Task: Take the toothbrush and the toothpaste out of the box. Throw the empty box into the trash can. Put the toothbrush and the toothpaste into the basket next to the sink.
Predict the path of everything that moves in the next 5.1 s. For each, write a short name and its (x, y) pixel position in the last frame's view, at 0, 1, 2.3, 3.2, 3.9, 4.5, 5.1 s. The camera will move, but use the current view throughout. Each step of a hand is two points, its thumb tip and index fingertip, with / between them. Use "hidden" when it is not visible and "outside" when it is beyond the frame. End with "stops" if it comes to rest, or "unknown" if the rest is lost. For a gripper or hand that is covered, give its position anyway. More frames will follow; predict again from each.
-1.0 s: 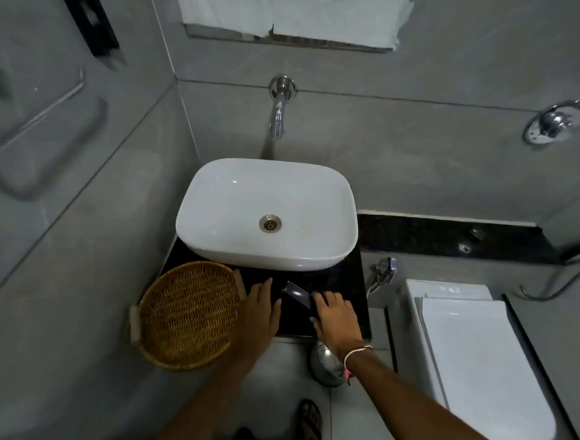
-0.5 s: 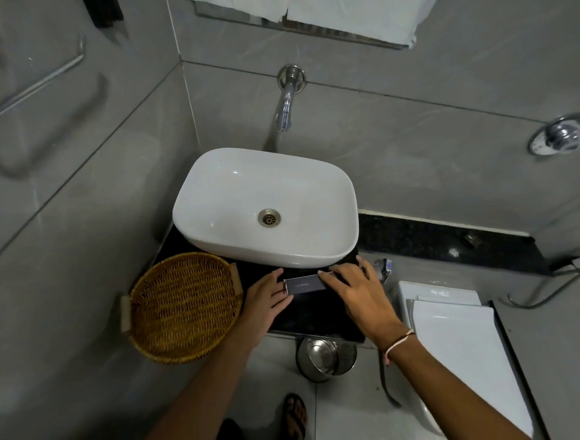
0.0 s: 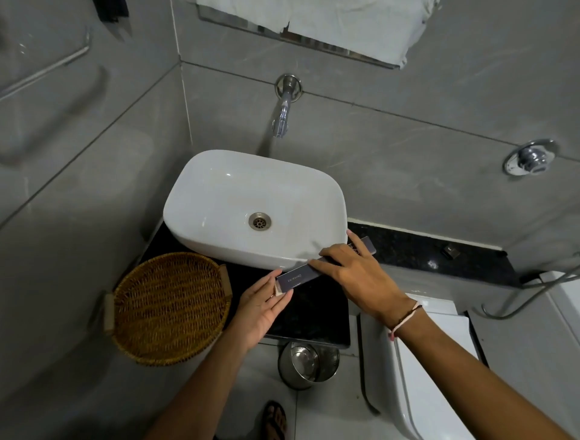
slim dark gray box: (324, 264) (355, 279) (342, 342) hidden hidden hidden hidden
white toothbrush: hidden (287, 299) (357, 278) (348, 307) (221, 288) (185, 283) (181, 279)
small toothpaste tube: hidden (268, 303) (339, 279) (325, 300) (144, 276) (158, 297) (160, 296)
left hand: (275, 280)/(282, 271) (272, 302)/(277, 297) (347, 280)/(343, 272) (332, 304)/(340, 300) (160, 279)/(159, 269) (161, 294)/(155, 294) (160, 286)/(159, 296)
right hand: (337, 279)/(313, 258) (376, 298)/(352, 271) (335, 347)/(338, 349) (367, 320)/(370, 283) (247, 309)/(243, 312) (193, 305)/(193, 301) (191, 296)/(191, 291)

